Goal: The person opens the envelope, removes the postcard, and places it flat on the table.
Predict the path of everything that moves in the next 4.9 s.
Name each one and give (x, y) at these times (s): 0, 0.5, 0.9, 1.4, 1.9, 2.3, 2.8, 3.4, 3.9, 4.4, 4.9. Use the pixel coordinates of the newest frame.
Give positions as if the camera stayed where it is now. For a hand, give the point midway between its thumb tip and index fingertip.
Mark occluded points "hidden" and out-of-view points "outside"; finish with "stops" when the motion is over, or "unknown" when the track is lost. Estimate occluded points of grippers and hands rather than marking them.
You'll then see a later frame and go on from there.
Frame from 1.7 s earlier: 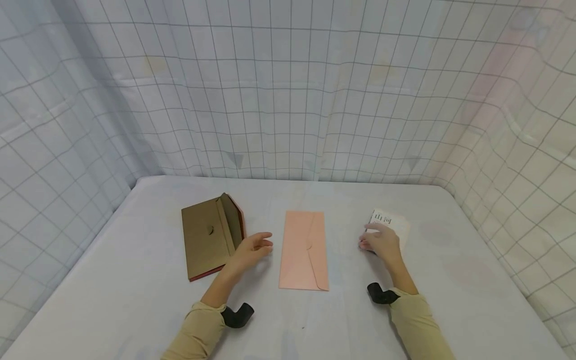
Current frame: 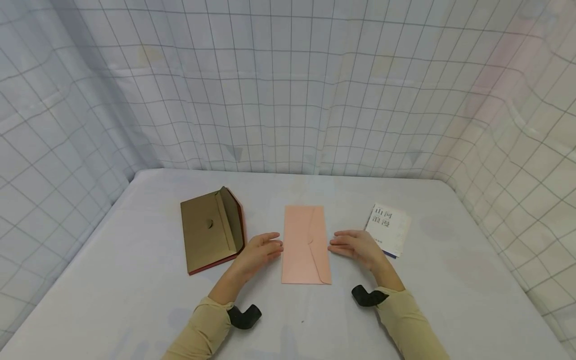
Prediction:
pink envelope: (306, 244) (305, 246) (305, 244) (306, 241) (306, 237) (306, 236) (306, 234) (306, 234) (307, 233) (302, 230) (300, 226)
left hand: (270, 239) (276, 244) (278, 244) (279, 242) (280, 238) (280, 236) (280, 235) (281, 236) (278, 235) (271, 230) (269, 227)
right hand: (327, 235) (324, 237) (322, 237) (318, 232) (310, 233) (305, 234) (305, 232) (308, 234) (313, 230) (318, 219) (327, 212)

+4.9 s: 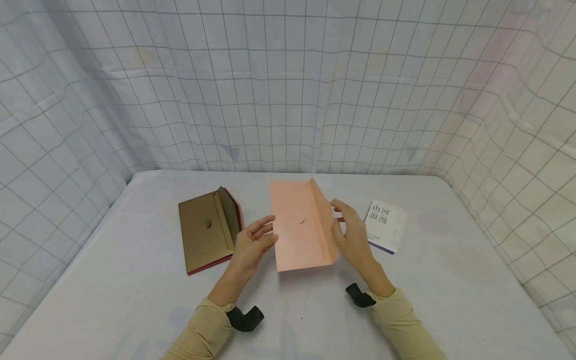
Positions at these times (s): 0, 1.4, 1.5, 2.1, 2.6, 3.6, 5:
pink envelope: (298, 224) (300, 220) (301, 220) (305, 223) (309, 225) (315, 231) (312, 229)
left hand: (267, 226) (267, 223) (268, 223) (272, 226) (276, 229) (282, 235) (280, 234)
right hand: (324, 210) (319, 218) (320, 217) (318, 217) (317, 217) stops

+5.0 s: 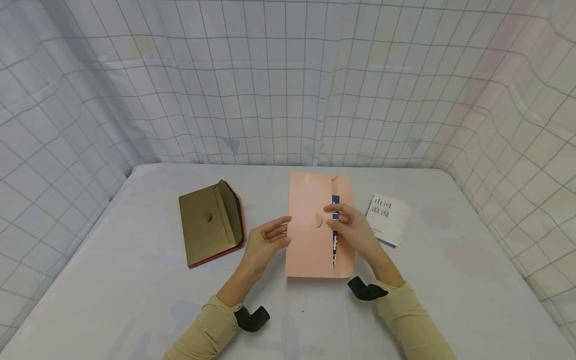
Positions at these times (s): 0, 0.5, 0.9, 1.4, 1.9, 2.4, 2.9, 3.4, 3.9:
pink envelope: (313, 224) (312, 224) (310, 223) (308, 222) (307, 222) (306, 221) (303, 219) stops
left hand: (281, 229) (279, 228) (278, 226) (275, 225) (275, 225) (272, 223) (270, 222) stops
right hand: (316, 215) (318, 216) (318, 214) (321, 212) (323, 212) (324, 211) (327, 209) stops

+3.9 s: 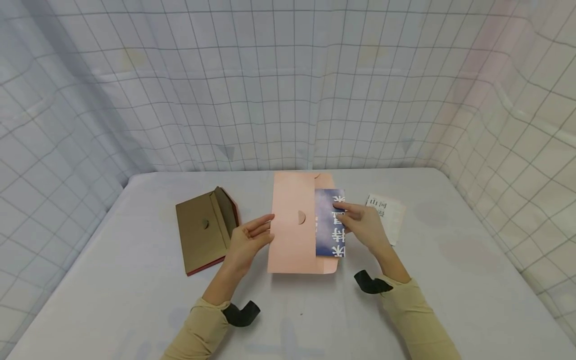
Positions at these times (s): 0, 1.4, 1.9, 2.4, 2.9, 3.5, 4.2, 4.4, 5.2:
pink envelope: (297, 221) (291, 221) (289, 219) (287, 219) (283, 217) (280, 215) (277, 215) (276, 215) (270, 212)
blue postcard with white characters: (327, 223) (328, 219) (329, 218) (330, 218) (332, 216) (334, 215) (336, 214) stops
left hand: (263, 226) (258, 225) (255, 223) (253, 222) (250, 220) (246, 220) (243, 218) (242, 218) (235, 217)
right hand: (326, 210) (331, 207) (334, 207) (335, 206) (337, 205) (339, 204) (342, 203) (343, 203) (346, 201)

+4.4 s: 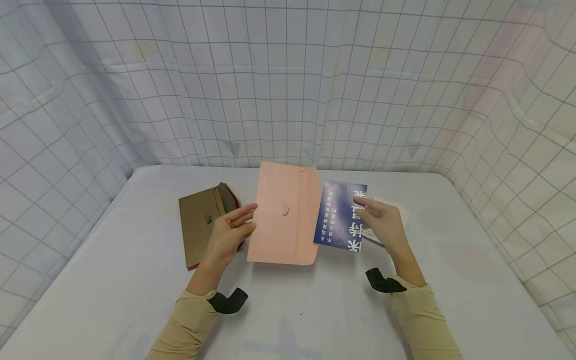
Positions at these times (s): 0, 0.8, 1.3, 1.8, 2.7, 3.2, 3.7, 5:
pink envelope: (280, 213) (274, 210) (267, 207) (255, 204) (220, 199) (205, 200) (200, 204) (196, 213)
blue postcard with white characters: (340, 215) (344, 214) (350, 211) (361, 209) (379, 206) (384, 205) (388, 209) (392, 215)
left hand: (246, 215) (240, 213) (233, 211) (223, 207) (189, 205) (175, 206) (169, 209) (166, 216)
right hand: (347, 204) (351, 202) (357, 201) (366, 201) (385, 200) (390, 201) (393, 204) (396, 211)

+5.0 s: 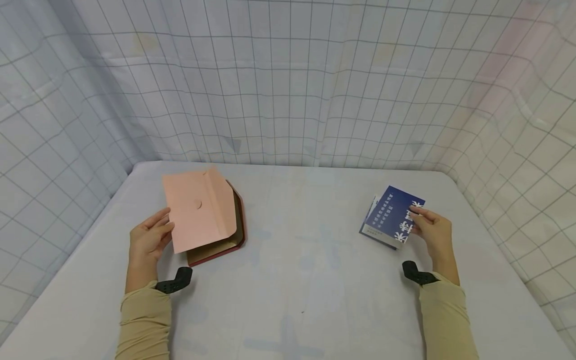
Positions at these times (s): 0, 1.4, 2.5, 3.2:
left hand: (166, 213) (171, 225) (171, 225) unknown

